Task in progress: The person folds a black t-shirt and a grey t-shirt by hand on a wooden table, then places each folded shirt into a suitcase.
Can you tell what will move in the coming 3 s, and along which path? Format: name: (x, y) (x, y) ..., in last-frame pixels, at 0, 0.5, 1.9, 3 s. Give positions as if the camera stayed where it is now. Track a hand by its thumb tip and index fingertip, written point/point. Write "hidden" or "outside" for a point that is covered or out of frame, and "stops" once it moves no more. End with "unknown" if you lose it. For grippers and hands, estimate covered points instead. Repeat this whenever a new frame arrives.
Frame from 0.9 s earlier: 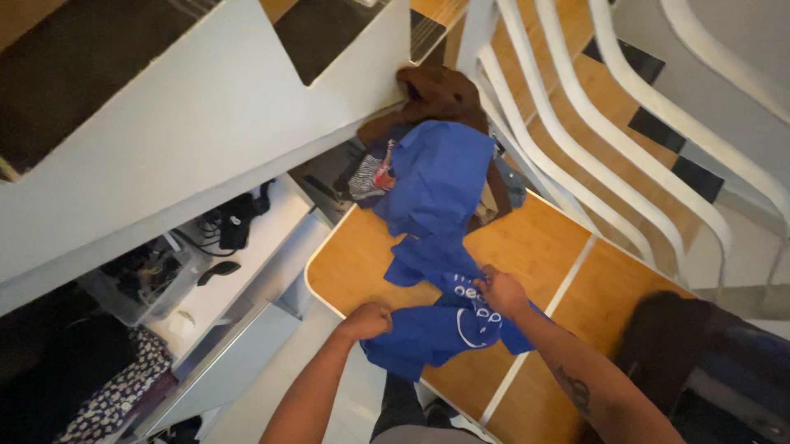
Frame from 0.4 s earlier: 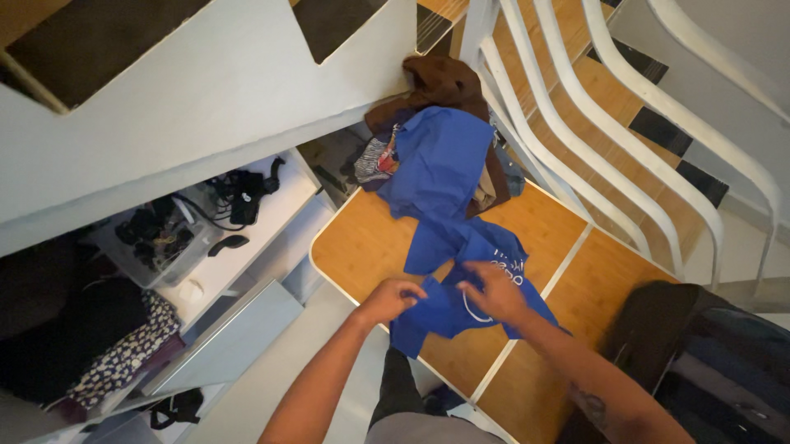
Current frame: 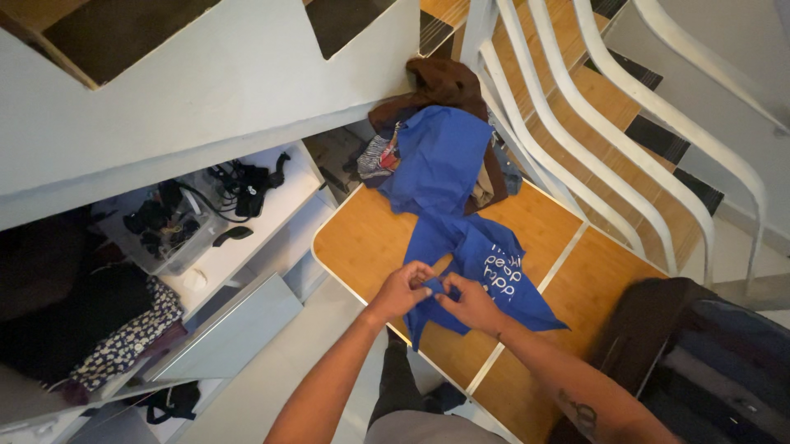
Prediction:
blue t-shirt with white print: (469, 274) (469, 274) (533, 151) (575, 166)
left hand: (430, 292)/(432, 274) (399, 275)/(406, 259) (571, 24)/(563, 19) (526, 97)/(518, 92)
right hand: (437, 298)/(448, 292) (459, 283)/(474, 283) (654, 101)/(723, 66) outside

